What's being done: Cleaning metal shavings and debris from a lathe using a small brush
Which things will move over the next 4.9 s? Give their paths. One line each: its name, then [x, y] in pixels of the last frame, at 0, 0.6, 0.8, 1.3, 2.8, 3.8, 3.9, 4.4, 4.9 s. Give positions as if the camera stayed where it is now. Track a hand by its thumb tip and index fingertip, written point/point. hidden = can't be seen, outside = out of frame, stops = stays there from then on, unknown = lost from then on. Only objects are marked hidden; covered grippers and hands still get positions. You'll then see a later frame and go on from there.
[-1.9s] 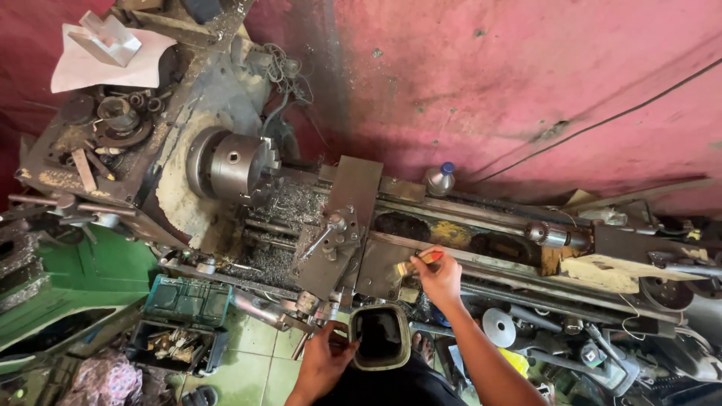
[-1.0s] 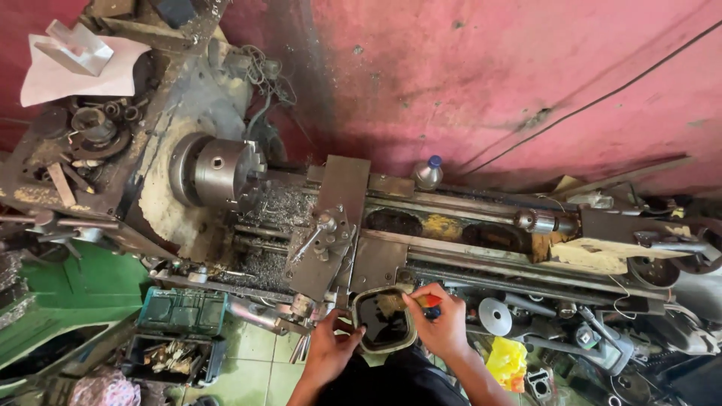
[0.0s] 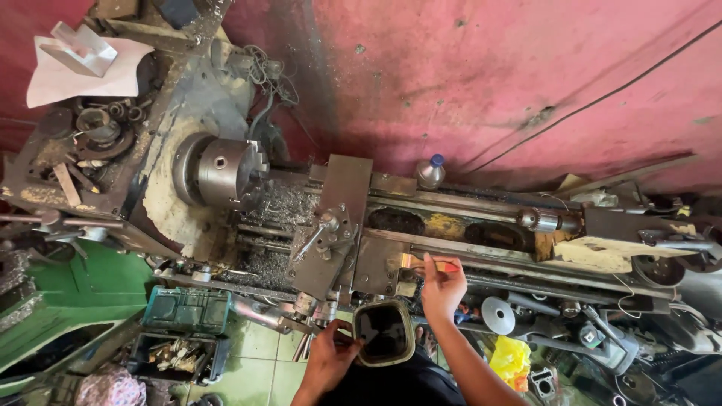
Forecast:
small brush with orange handle: [422, 263] [405, 265] [420, 252] [411, 275] [415, 268] [418, 233] [418, 226] [398, 229] [385, 229]
square plastic cup of dark oil: [382, 332] [383, 336] [385, 336] [383, 336] [372, 333] [357, 335] stops
left hand: [363, 343]/[355, 332] [364, 346]/[354, 335] [364, 344]/[355, 334] [363, 345]/[354, 335] [349, 343]/[342, 331] [335, 345]/[329, 335] stops
right hand: [426, 256]/[430, 261] [398, 263]/[403, 263] [409, 242]/[413, 243] [405, 274]/[411, 275] [407, 269]/[411, 271] [418, 227]/[421, 226] [416, 220]/[419, 219] [392, 228]/[394, 228] [383, 222]/[386, 227]

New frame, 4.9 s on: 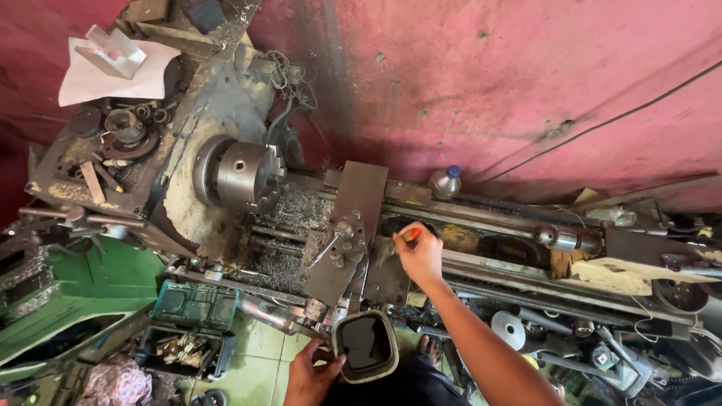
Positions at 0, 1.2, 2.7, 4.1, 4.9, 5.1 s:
small brush with orange handle: [398, 241] [387, 269] [408, 284] [405, 251] [397, 250] [403, 233]
right hand: [397, 234]/[400, 239] [379, 270]/[386, 268] [404, 291]/[400, 290] [402, 248]/[400, 246] [391, 248]/[393, 250] [399, 229]/[401, 233]

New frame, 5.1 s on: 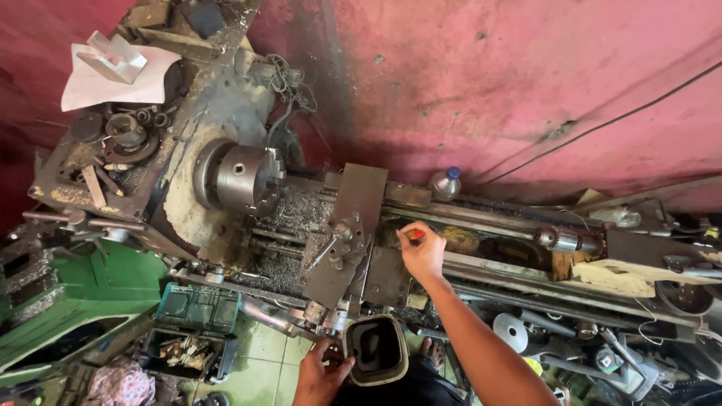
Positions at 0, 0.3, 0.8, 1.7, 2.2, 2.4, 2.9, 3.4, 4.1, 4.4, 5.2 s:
small brush with orange handle: [403, 236] [401, 244] [402, 247] [422, 241] [423, 258] [431, 251] [426, 267] [440, 277] [465, 303] [442, 289] [458, 272]
left hand: [352, 359]/[347, 346] [353, 358]/[347, 346] [353, 355]/[346, 344] [354, 354]/[348, 341] [355, 354]/[348, 340] [355, 354]/[348, 341] [356, 351]/[348, 339] [355, 349]/[350, 336] [361, 352]/[335, 322] [360, 350]/[333, 322] [364, 354]/[353, 334]
right hand: [400, 232]/[401, 236] [393, 243]/[396, 245] [393, 248]/[394, 247] [420, 244]/[419, 241] [421, 258]/[416, 255] [427, 251]/[423, 245] [418, 270]/[412, 266] [430, 278]/[428, 277] [453, 297]/[455, 291] [440, 286]/[441, 283] [455, 269]/[457, 266]

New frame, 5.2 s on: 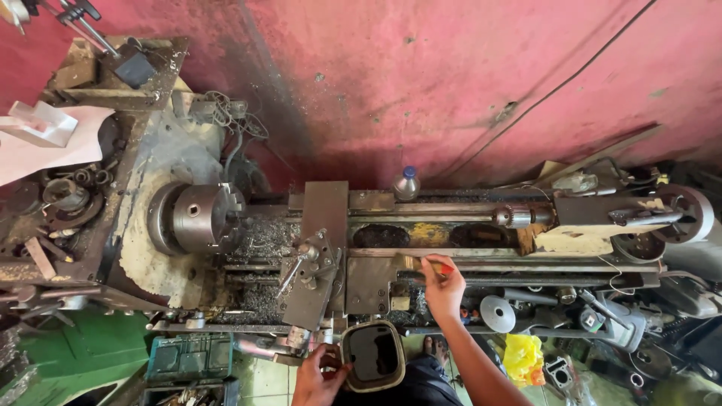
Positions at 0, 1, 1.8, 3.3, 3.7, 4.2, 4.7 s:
small brush with orange handle: [426, 265] [406, 255] [428, 252] [409, 234] [397, 226] [376, 233] [372, 230]
left hand: [353, 366]/[340, 348] [350, 364]/[341, 352] [362, 361]/[355, 350] [354, 364]/[344, 351] [352, 361]/[343, 351] [353, 361]/[345, 351] [348, 360]/[338, 347]
right hand: [423, 263]/[425, 260] [407, 255]/[401, 263] [436, 262]/[421, 253] [406, 230]/[409, 228] [395, 223]/[398, 221] [374, 235]/[374, 232] [368, 231]/[370, 230]

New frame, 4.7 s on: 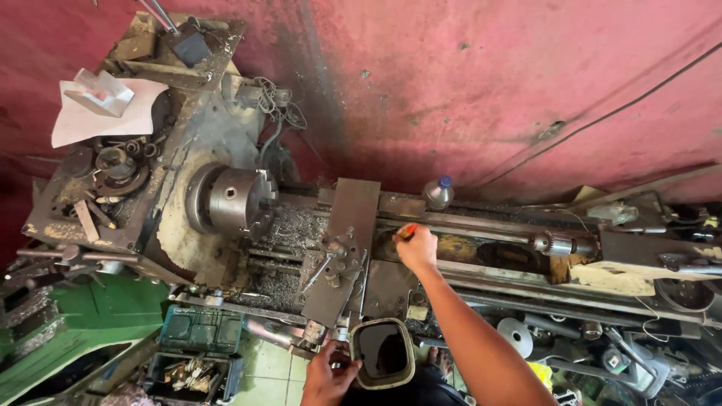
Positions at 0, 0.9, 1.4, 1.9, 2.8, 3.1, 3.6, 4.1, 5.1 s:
small brush with orange handle: [400, 237] [417, 239] [403, 235] [464, 239] [456, 257] [512, 267] [414, 245] [461, 259] [474, 264]
square plastic cup of dark oil: [381, 353] [388, 354] [388, 353] [395, 351] [394, 351] [398, 352] [394, 358] [386, 344] [389, 312]
left hand: [360, 363]/[352, 348] [367, 363]/[358, 352] [367, 362]/[360, 351] [373, 358]/[365, 346] [372, 359]/[365, 346] [377, 360]/[369, 347] [371, 368]/[364, 352] [367, 355]/[357, 348] [375, 330]/[367, 329]
right hand: [397, 237]/[399, 237] [417, 248]/[409, 244] [398, 237]/[400, 234] [466, 252]/[466, 248] [455, 258]/[456, 252] [512, 273]/[508, 264] [410, 244]/[412, 240] [464, 264]/[460, 254] [476, 260]/[480, 258]

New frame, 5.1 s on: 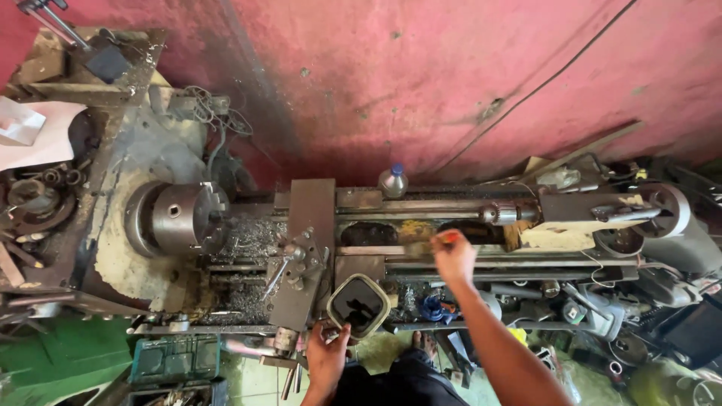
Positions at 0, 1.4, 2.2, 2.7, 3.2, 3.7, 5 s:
small brush with orange handle: [433, 245] [466, 244] [464, 247] [415, 248] [490, 244] [415, 252] [487, 254]
right hand: [434, 241]/[438, 238] [465, 241]/[463, 235] [468, 251]/[465, 243] [413, 249]/[412, 247] [486, 252]/[489, 248] [413, 256]/[413, 253] [489, 257]/[489, 258]

